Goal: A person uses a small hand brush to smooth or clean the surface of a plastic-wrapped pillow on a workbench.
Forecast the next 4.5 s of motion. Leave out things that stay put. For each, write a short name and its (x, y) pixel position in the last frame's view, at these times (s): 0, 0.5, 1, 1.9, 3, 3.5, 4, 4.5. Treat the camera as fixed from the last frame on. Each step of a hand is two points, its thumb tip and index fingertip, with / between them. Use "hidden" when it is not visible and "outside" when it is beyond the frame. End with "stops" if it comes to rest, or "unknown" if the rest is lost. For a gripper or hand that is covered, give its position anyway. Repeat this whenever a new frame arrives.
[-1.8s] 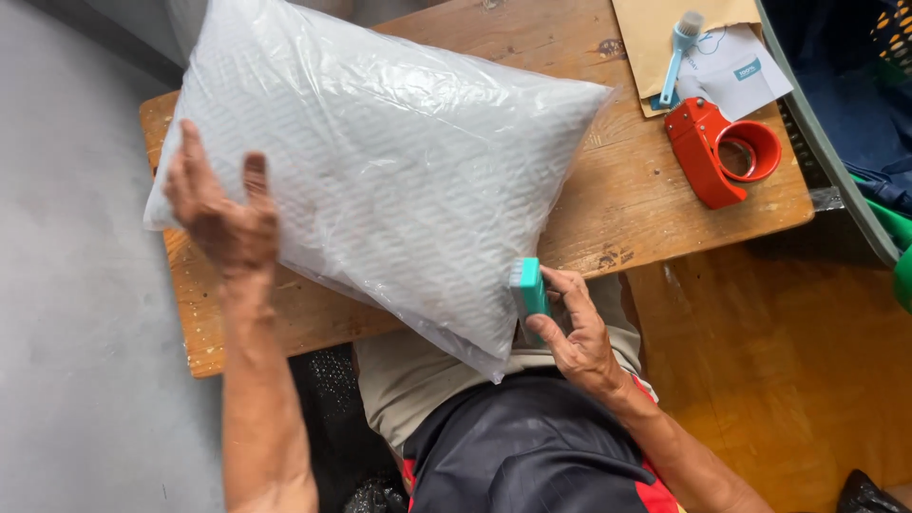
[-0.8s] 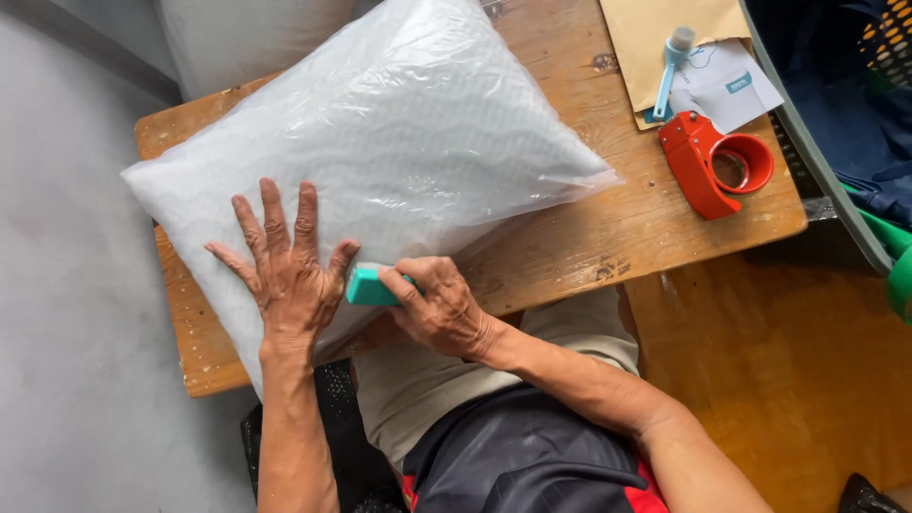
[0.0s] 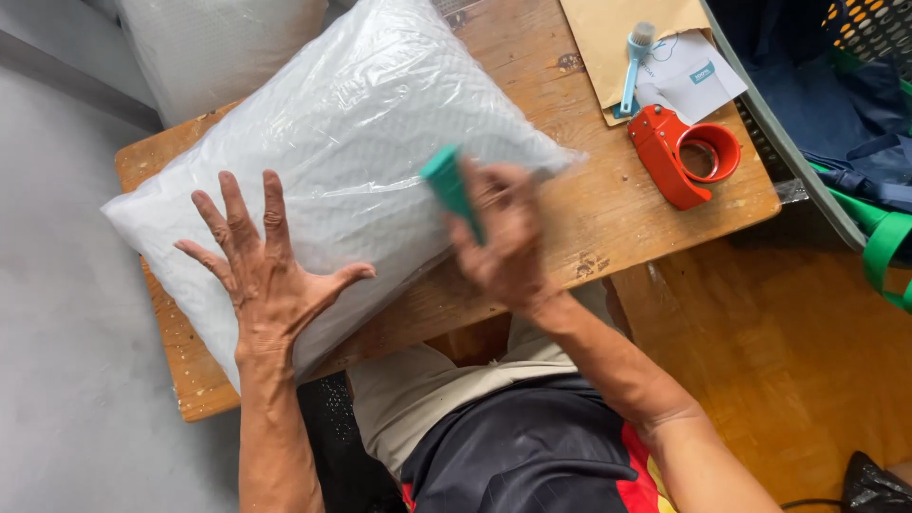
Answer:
plastic-wrapped white pillow: (339, 182) (321, 186) (321, 176) (306, 196) (307, 206) (317, 204) stops
teal hand brush: (452, 188) (531, 132) (321, 232) (259, 175) (492, 96) (539, 148) (465, 131) (548, 98)
left hand: (379, 271)/(267, 171) (393, 280)/(290, 181) (365, 250)/(257, 196) (386, 276)/(232, 215) (397, 273)/(265, 206) (394, 282)/(266, 207) (388, 283)/(265, 205) (334, 211)/(186, 157)
right hand: (452, 209)/(470, 158) (531, 143)/(540, 105) (341, 246)/(303, 234) (285, 195)/(238, 173) (495, 102)/(500, 84) (529, 166)/(559, 127) (462, 152)/(441, 111) (549, 108)/(564, 67)

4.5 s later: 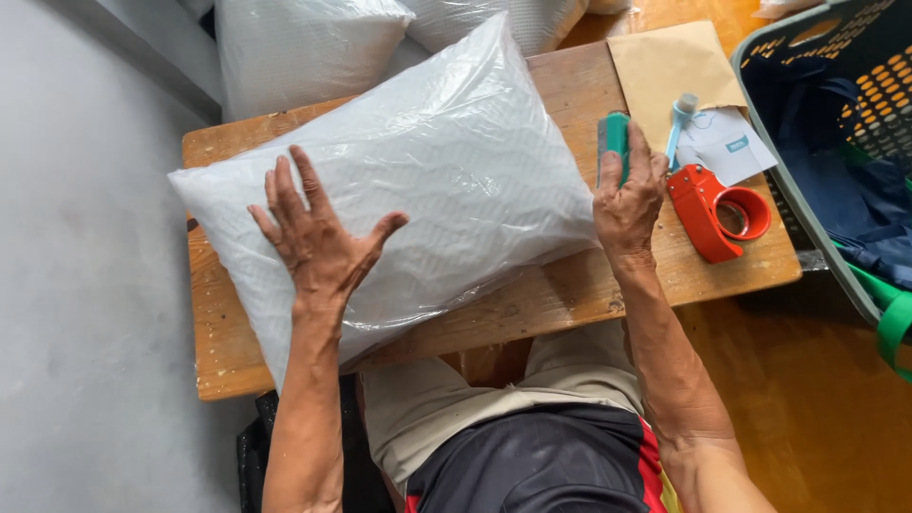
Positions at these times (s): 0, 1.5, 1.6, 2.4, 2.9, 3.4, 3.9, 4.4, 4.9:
plastic-wrapped white pillow: (395, 202) (367, 216) (370, 214) (361, 211) (380, 200) (382, 200) (391, 204) (394, 197) (399, 200)
teal hand brush: (613, 145) (380, 44) (288, 107) (380, 48) (530, 31) (518, 95) (530, 104) (502, 154) (505, 12)
left hand: (410, 215)/(295, 146) (442, 249)/(329, 198) (441, 251)/(330, 200) (440, 246)/(328, 193) (439, 247)/(331, 191) stops
right hand: (613, 154)/(632, 122) (374, 53)/(365, 37) (293, 124)/(275, 103) (394, 71)/(361, 30) (525, 34)/(521, 16) (553, 101)/(530, 102) (528, 120)/(533, 88) (512, 172)/(503, 149) (504, 24)/outside

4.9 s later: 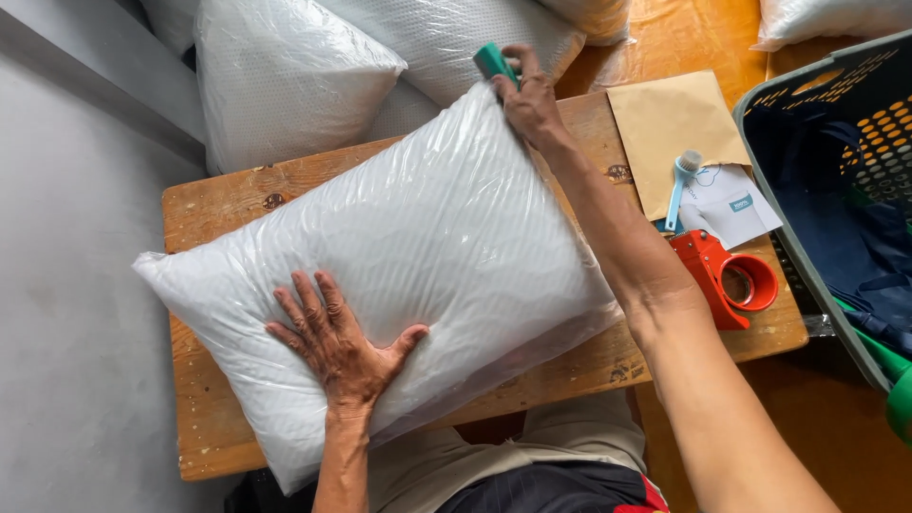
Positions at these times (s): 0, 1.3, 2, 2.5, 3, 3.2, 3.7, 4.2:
plastic-wrapped white pillow: (388, 282) (392, 291) (384, 289) (335, 260) (422, 308) (465, 377) (402, 272) (409, 274)
teal hand brush: (497, 67) (399, 392) (647, 235) (584, 174) (630, 297) (686, 309) (615, 326) (515, 349)
left hand: (428, 328)/(318, 274) (395, 313)/(317, 267) (247, 294)/(173, 283) (140, 318)/(149, 323) (234, 504)/(181, 469) outside (295, 362)/(238, 389) (315, 463)/(243, 383)
right hand: (497, 79)/(502, 51) (411, 404)/(412, 373) (653, 223)/(650, 216) (590, 157)/(573, 141) (646, 206)/(633, 198) (643, 206)/(634, 197) (635, 198)/(632, 187) (499, 367)/(541, 316)

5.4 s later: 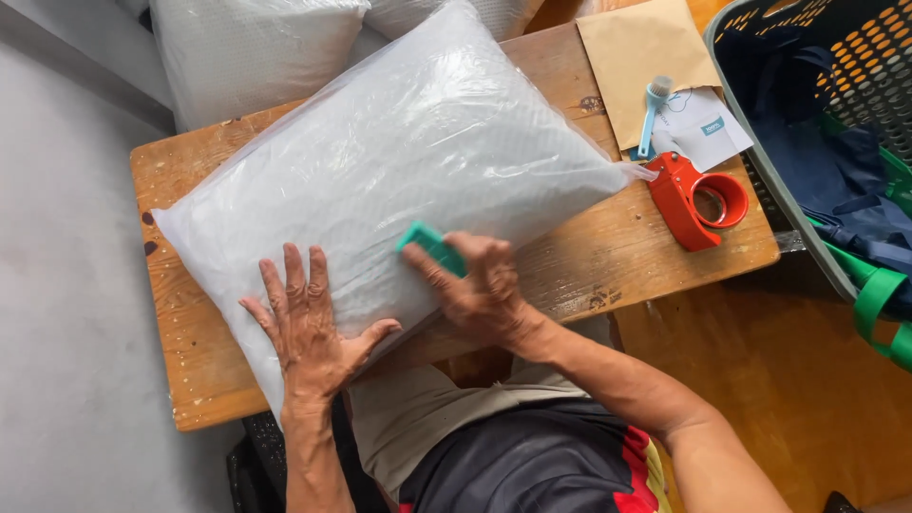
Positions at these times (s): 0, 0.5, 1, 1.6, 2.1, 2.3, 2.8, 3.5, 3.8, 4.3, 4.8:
plastic-wrapped white pillow: (392, 207) (381, 203) (383, 205) (384, 200) (379, 207) (376, 213) (379, 203) (379, 205) (374, 212) (378, 203) (371, 213)
teal hand brush: (432, 249) (607, 155) (462, 187) (549, 121) (453, 130) (524, 91) (562, 79) (382, 112) (497, 56) (497, 22) (393, 75)
left hand: (400, 328)/(314, 251) (405, 335)/(329, 258) (419, 305)/(313, 216) (423, 309)/(318, 222) (423, 309)/(324, 224) (429, 311)/(324, 228) (380, 263)/(286, 197) (402, 248)/(279, 199) (405, 249)/(277, 197) (410, 255)/(278, 201) (412, 259)/(284, 204)
right hand: (433, 272)/(410, 247) (602, 163)/(628, 125) (466, 202)/(448, 172) (545, 133)/(570, 89) (457, 153)/(440, 116) (525, 101)/(531, 69) (566, 93)/(582, 59) (408, 140)/(362, 106) (503, 66)/(498, 41) (492, 31)/outside (393, 97)/(379, 77)

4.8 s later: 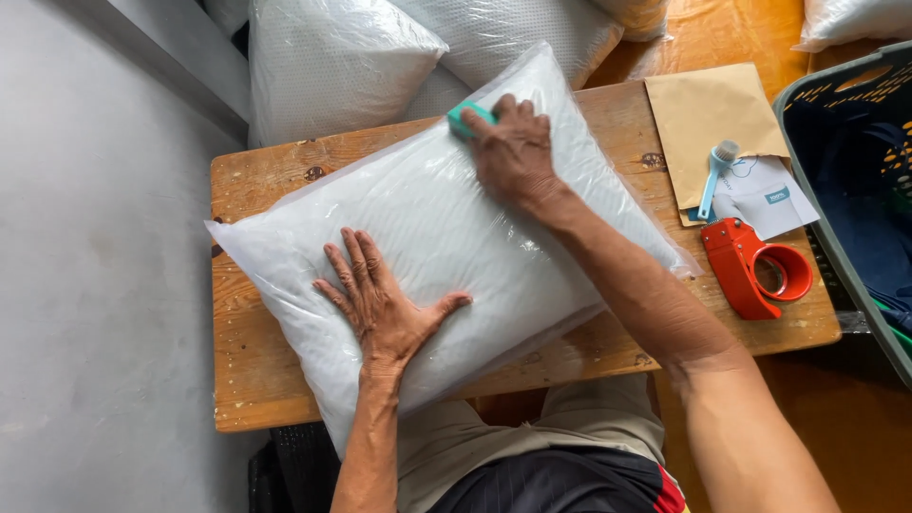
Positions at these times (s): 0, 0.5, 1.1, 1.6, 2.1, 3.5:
plastic-wrapped white pillow: (439, 249) (438, 250) (423, 251) (422, 251) (439, 246) (466, 253)
teal hand brush: (472, 120) (459, 113) (475, 55) (465, 107) (573, 82) (710, 148)
left hand: (473, 298)/(360, 232) (474, 304)/(352, 238) (475, 304)/(352, 242) (475, 307)/(355, 240) (472, 304)/(352, 240) (444, 302)/(360, 257)
right hand: (471, 141)/(460, 121) (452, 133)/(446, 118) (473, 72)/(477, 38) (476, 98)/(460, 101) (576, 82)/(568, 52) (637, 172)/(626, 201)

